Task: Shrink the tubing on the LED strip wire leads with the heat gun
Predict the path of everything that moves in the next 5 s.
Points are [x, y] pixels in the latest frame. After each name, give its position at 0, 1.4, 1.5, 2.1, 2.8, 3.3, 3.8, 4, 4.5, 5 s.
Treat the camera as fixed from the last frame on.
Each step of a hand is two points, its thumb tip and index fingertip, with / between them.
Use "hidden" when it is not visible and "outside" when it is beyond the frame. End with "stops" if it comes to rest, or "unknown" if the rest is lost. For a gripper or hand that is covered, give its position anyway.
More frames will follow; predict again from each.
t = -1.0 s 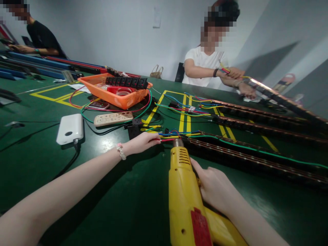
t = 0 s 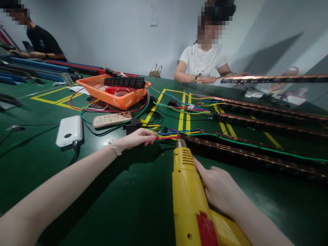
yellow heat gun: [191, 197] [175, 189] [176, 189] [181, 183] [174, 182] [174, 181] [189, 184] [190, 184] [189, 185] [178, 185]
multicolored LED strip wire leads: [167, 136] [170, 132] [171, 131] [172, 131] [174, 131] [174, 130] [171, 131] [171, 131] [171, 132] [167, 130]
left hand: [157, 138]/[151, 144] [161, 136]/[162, 137] [161, 135]/[163, 135] [162, 137]/[163, 136] [162, 136]/[162, 134] [164, 136]/[161, 136] [167, 135]/[158, 139] [166, 135]/[156, 139] [161, 136]/[159, 138] [155, 137]/[161, 136]
right hand: [203, 179]/[190, 157] [185, 171]/[178, 154] [187, 172]/[179, 155] [193, 166]/[183, 147] [189, 165]/[179, 148] [187, 165]/[179, 147] [199, 167]/[190, 151] [201, 168]/[191, 150] [199, 167]/[190, 149] [189, 167]/[179, 146]

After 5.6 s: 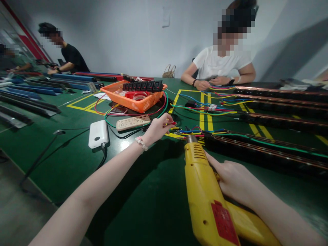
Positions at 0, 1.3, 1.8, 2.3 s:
yellow heat gun: [207, 194] [204, 188] [217, 188] [221, 190]
multicolored LED strip wire leads: [183, 133] [187, 133] [190, 134] [191, 134]
left hand: [175, 126]/[171, 123] [177, 136]/[178, 132] [182, 138]/[179, 138] [182, 137]/[178, 137]
right hand: [217, 174]/[203, 151] [217, 173]/[202, 151] [228, 177]/[214, 153] [227, 182]/[216, 152]

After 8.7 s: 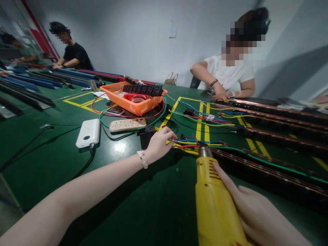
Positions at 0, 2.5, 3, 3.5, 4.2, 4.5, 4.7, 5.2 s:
yellow heat gun: [216, 204] hidden hidden [192, 193] [194, 192] [204, 195] [209, 196] [206, 193]
left hand: [173, 141]/[176, 140] [177, 133]/[173, 149] [176, 134]/[171, 146] stops

